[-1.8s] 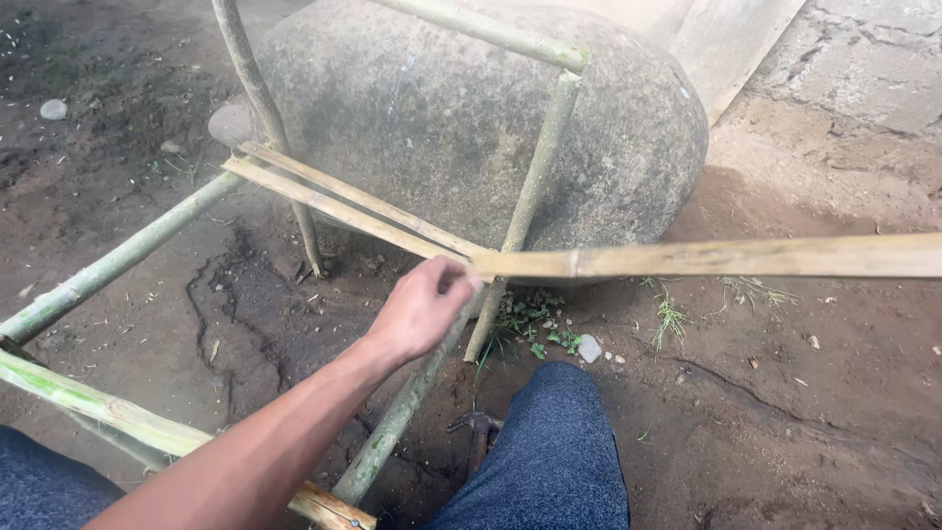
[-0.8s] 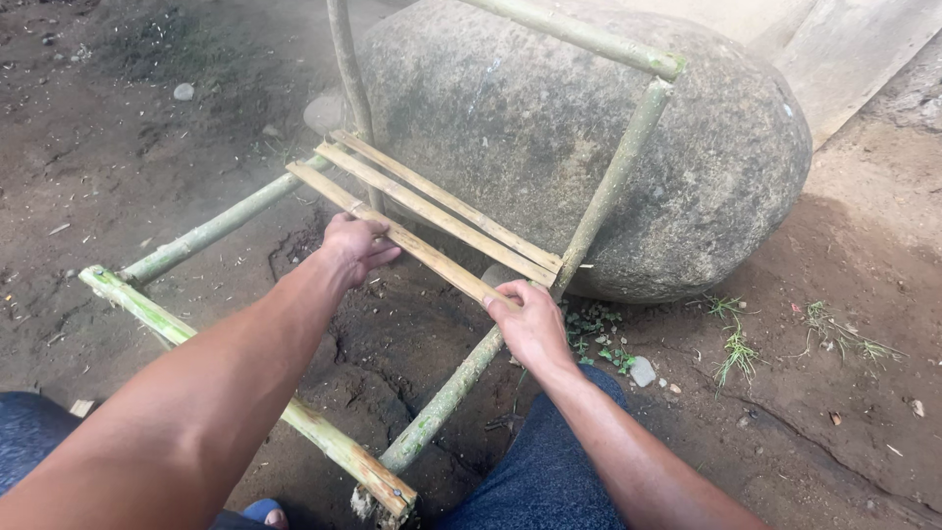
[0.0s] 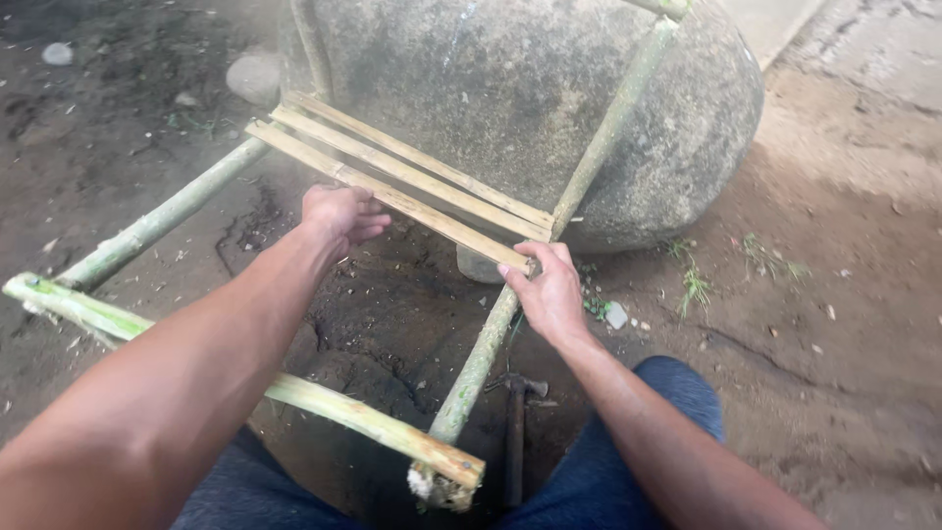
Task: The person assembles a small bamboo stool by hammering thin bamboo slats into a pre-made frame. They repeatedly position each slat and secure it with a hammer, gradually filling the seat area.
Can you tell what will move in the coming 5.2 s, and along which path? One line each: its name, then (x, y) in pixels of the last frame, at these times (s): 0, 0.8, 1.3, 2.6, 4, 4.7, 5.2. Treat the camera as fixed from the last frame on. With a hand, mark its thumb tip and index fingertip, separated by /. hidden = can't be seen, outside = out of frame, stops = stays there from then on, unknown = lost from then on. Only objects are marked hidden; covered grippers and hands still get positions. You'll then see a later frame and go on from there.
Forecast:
bamboo slat: (386, 196) (367, 198) (372, 191) (363, 182) (367, 187) stops
claw hammer: (517, 434) (517, 427) (542, 355) (554, 338) (572, 292) (563, 275) (554, 296)
left hand: (367, 190)/(373, 195) (458, 249)/(469, 233) (469, 247)/(478, 235) (481, 239)/(486, 229) (487, 242)/(490, 233) (487, 249)/(488, 234) (492, 240)/(491, 229)
right hand: (503, 270)/(519, 248) (506, 468)/(532, 448) (540, 344)/(539, 362) (559, 298)/(568, 301) (585, 237)/(592, 249) (581, 227)/(592, 231) (566, 248)/(576, 258)

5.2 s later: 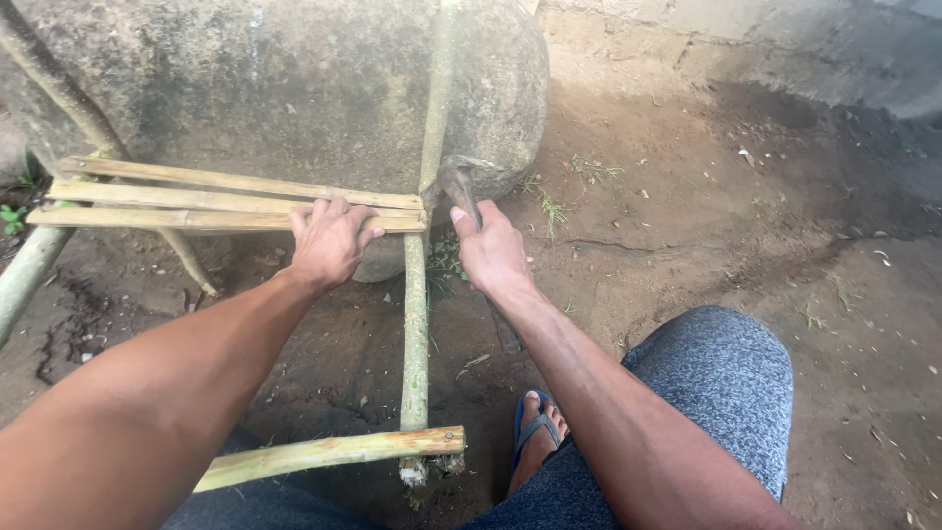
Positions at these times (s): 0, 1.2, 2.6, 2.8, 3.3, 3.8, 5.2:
bamboo slat: (227, 221) (226, 241) (222, 233) (224, 233) (225, 236) (226, 241) (230, 228)
claw hammer: (478, 250) (468, 262) (450, 286) (442, 275) (439, 276) (442, 273) (439, 262)
stool frame of green poles: (221, 294) (221, 294) (221, 294) (221, 294) (199, 304) (196, 309) (197, 301)
left hand: (383, 228)/(376, 219) (377, 272)/(369, 256) (376, 258)/(373, 239) (375, 257)/(373, 240) (386, 278)/(375, 281) (389, 333)/(384, 321) (403, 343)/(405, 359)
right hand: (460, 209)/(469, 216) (441, 227)/(454, 237) (426, 264)/(443, 263) (427, 247)/(443, 244) (426, 249)/(445, 251) (423, 257)/(442, 254) (424, 238)/(443, 233)

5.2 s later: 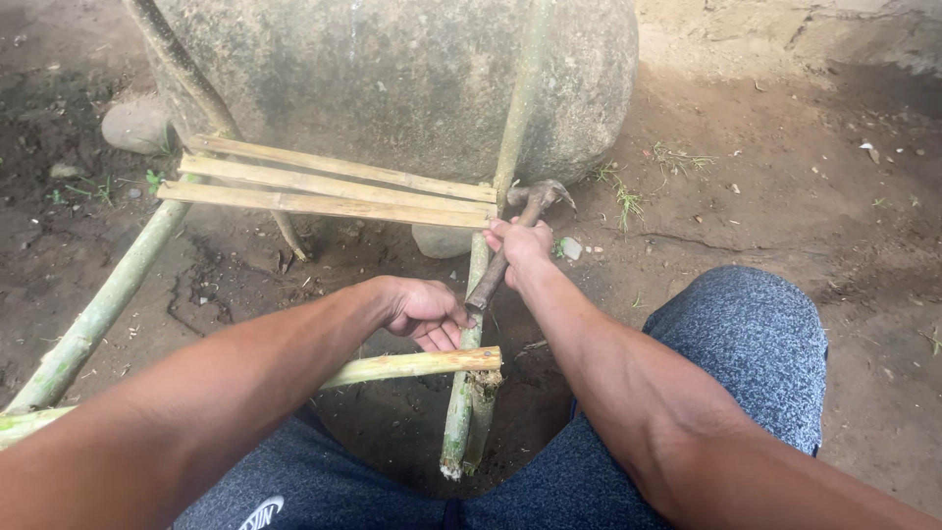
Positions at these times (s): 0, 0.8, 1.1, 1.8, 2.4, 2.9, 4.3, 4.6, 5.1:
claw hammer: (508, 247) (526, 316) (520, 340) (514, 338) (521, 337) (519, 342) (519, 339) (581, 371) (559, 415)
stool frame of green poles: (294, 262) (310, 267) (306, 272) (282, 278) (275, 280) (278, 286) (344, 284) (347, 287) (356, 296)
left hand: (468, 322)/(470, 337) (479, 314)/(482, 327) (480, 318)/(483, 326) (506, 432)/(470, 426) (481, 469)/(467, 428) (488, 460)/(460, 415) (468, 377)/(487, 388) (473, 378)/(487, 391) (467, 374)/(492, 393)
right hand: (494, 223)/(514, 219) (501, 290)/(498, 298) (485, 306)/(487, 316) (486, 306)/(477, 314) (493, 305)/(479, 318) (492, 307)/(467, 320) (502, 318)/(491, 315) (561, 372)/(559, 335) (524, 439)/(525, 387)

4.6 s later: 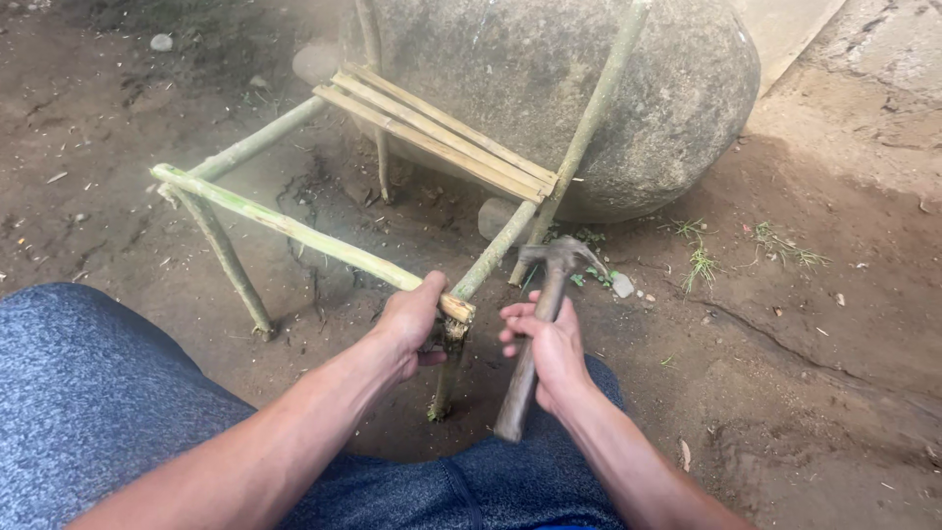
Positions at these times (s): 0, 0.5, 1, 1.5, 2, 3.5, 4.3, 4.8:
claw hammer: (539, 327) (493, 334) (488, 334) (487, 348) (482, 351) (499, 334) (483, 345) (467, 358)
stool frame of green poles: (383, 180) (383, 183) (380, 184) (382, 183) (383, 182) (388, 184) (370, 176) (343, 175)
left hand: (442, 282)/(453, 306) (439, 277)/(455, 307) (444, 273)/(461, 299) (441, 276)/(460, 298) (447, 272)/(455, 296) (471, 293)/(451, 287) (432, 266)/(447, 279) (427, 268)/(441, 287)
right hand: (519, 316)/(534, 292) (453, 332)/(477, 303) (453, 328)/(474, 299) (465, 331)/(471, 298) (464, 329)/(472, 297) (479, 315)/(485, 293) (461, 324)/(480, 303) (448, 334)/(466, 313)

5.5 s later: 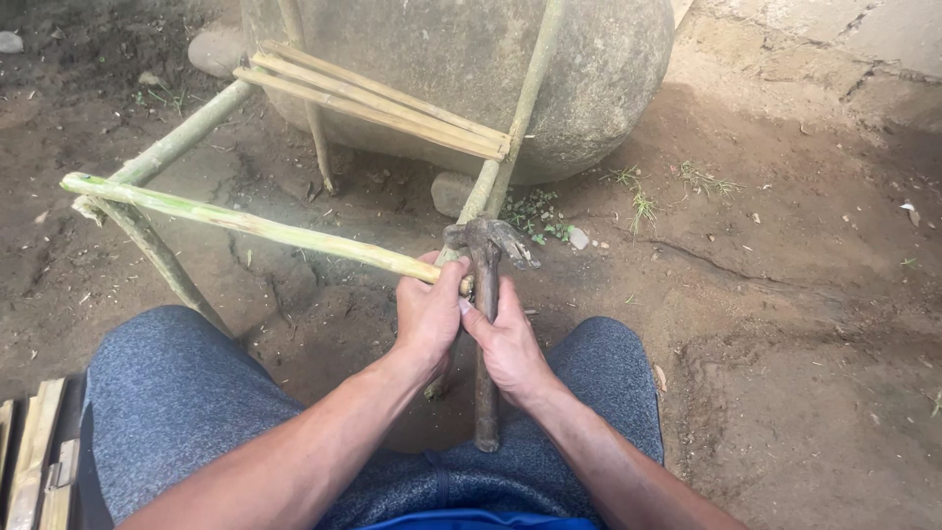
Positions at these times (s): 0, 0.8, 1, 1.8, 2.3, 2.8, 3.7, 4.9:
claw hammer: (486, 324) (519, 390) (496, 393) (502, 387) (513, 310) (432, 243) (362, 232) (412, 238)
stool frame of green poles: (331, 159) (330, 158) (326, 157) (327, 162) (332, 162) (333, 160) (355, 162) (341, 162)
left hand: (464, 261)/(460, 253) (465, 259)/(459, 255) (458, 256)/(462, 259) (446, 251)/(442, 254) (439, 247)/(452, 260) (269, 232)/(278, 247) (164, 202)/(116, 189) (225, 206)/(198, 158)
right hand: (465, 298)/(469, 275) (551, 328)/(518, 346) (519, 328)/(492, 354) (534, 312)/(500, 334) (491, 271)/(499, 271) (406, 253)/(432, 225) (313, 230)/(342, 215) (364, 222)/(393, 197)

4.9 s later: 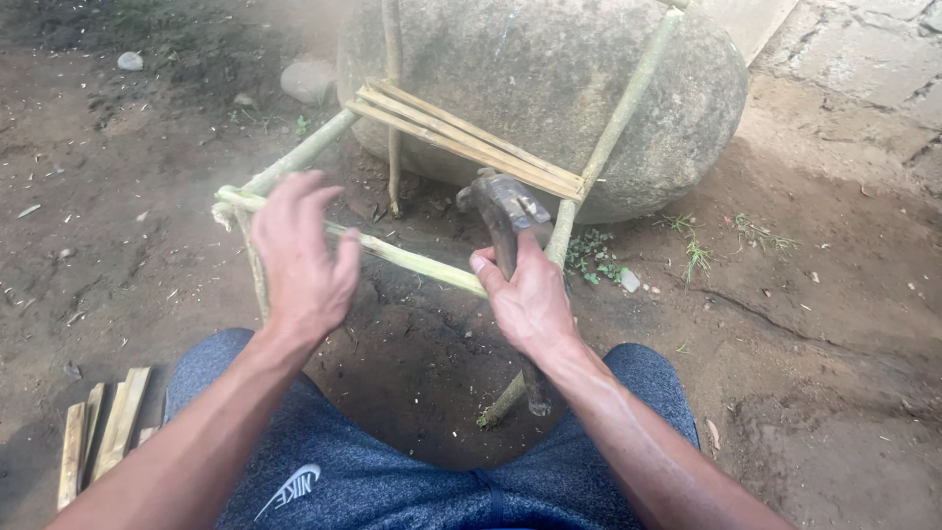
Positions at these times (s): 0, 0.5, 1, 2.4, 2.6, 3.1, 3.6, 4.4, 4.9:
claw hammer: (517, 280) (543, 293) (551, 276) (366, 377) (321, 401) (296, 430) (309, 427) (297, 453) (297, 453)
bamboo slat: (71, 456) (71, 456) (71, 456) (71, 456) (71, 456) (71, 456) (108, 440) (140, 409) (221, 414)
left hand: (348, 236)/(332, 191) (468, 260)/(448, 260) (465, 253)/(461, 235) (266, 327)/(293, 352) (220, 358)/(250, 372) outside (95, 494)/(90, 491) (157, 428)/(189, 431) (183, 501)/(155, 507)
right hand: (476, 262)/(499, 238) (509, 267)/(527, 263) (504, 266)/(519, 231) (312, 366)/(321, 354) (276, 394)/(286, 375) (265, 434)/(276, 396) (319, 447)/(316, 413) (243, 473)/(243, 476) (260, 511)/(269, 483)

